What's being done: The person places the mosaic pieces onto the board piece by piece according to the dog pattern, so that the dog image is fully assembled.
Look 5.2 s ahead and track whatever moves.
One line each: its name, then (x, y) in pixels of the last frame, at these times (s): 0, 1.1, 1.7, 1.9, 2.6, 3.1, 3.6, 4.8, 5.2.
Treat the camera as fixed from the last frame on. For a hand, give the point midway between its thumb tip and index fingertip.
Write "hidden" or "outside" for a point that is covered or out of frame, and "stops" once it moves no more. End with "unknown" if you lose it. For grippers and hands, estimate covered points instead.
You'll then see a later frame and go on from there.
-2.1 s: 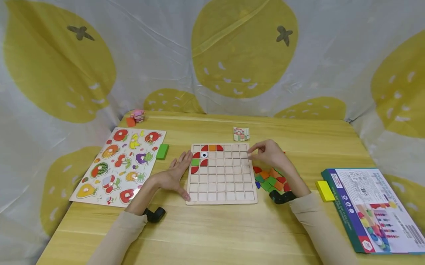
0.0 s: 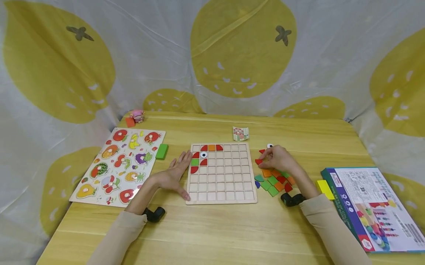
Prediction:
red quarter-circle tile: (258, 161) (204, 168) stops
orange square tile: (273, 164) (273, 164) (273, 164) (273, 164) (272, 164) (269, 164) (269, 162) (211, 170) (212, 170)
right hand: (255, 164) (199, 170) (203, 169) (217, 166) (267, 166) (265, 164) (267, 163) (208, 171) (216, 163)

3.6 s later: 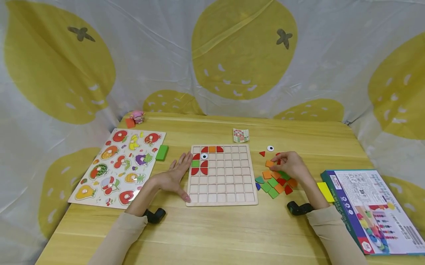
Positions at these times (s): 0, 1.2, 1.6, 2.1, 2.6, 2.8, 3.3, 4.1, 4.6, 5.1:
orange square tile: (270, 163) (212, 172) stops
red quarter-circle tile: (279, 154) (279, 154) (279, 154) (279, 155) (279, 154) (278, 154) (277, 152) (222, 161) stops
right hand: (267, 165) (208, 172) (216, 164) (268, 157) (277, 156) (275, 156) (273, 155) (219, 164) (216, 165) (226, 158)

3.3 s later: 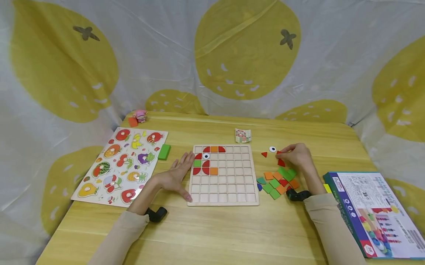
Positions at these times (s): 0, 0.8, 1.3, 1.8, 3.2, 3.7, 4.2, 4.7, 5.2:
red quarter-circle tile: (280, 152) (224, 162) stops
white eye tile: (273, 149) (273, 149) (273, 149) (273, 149) (223, 156) stops
right hand: (275, 156) (221, 164) (218, 165) (228, 158) (220, 157) (217, 155) (216, 157) (217, 156) (221, 151)

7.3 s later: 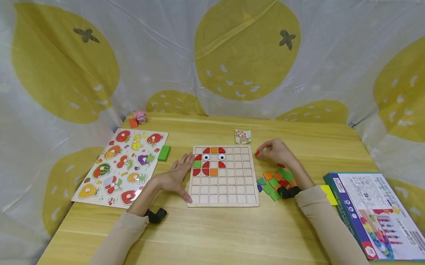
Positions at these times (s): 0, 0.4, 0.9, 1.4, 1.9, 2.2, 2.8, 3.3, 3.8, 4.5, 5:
red triangle tile: (257, 154) (215, 159) stops
green square tile: (274, 183) (274, 183) (274, 183) (274, 183) (274, 183) (274, 183) (274, 183) (274, 183) (274, 183) (274, 181) (267, 174)
orange square tile: (268, 176) (268, 176) (268, 176) (268, 176) (268, 176) (268, 176) (268, 176) (268, 176) (268, 176) (268, 176) (263, 168)
right hand: (252, 155) (212, 159) (209, 159) (209, 158) (219, 154) (217, 157) (218, 157) (230, 151) (262, 170) (270, 182) (266, 175)

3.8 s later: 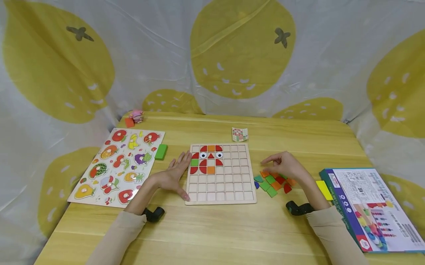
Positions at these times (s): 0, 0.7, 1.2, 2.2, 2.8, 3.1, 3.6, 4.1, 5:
green square tile: (270, 179) (270, 179) (264, 171) (256, 163) (220, 168) (221, 167) (227, 160) stops
orange square tile: (264, 173) (264, 173) (260, 165) (258, 158) stops
right hand: (258, 168) (267, 179) (262, 173) (254, 165) (218, 170) (220, 169) (226, 161) (224, 162) (272, 160)

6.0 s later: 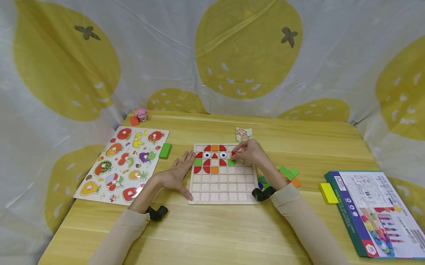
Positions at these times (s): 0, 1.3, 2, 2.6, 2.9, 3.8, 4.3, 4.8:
red quarter-circle tile: (286, 183) (286, 183) (286, 182) (282, 182) (277, 179) (274, 179) stops
right hand: (229, 156) (250, 156) (280, 182) (279, 184) (275, 181) (270, 182) (271, 181) (273, 180)

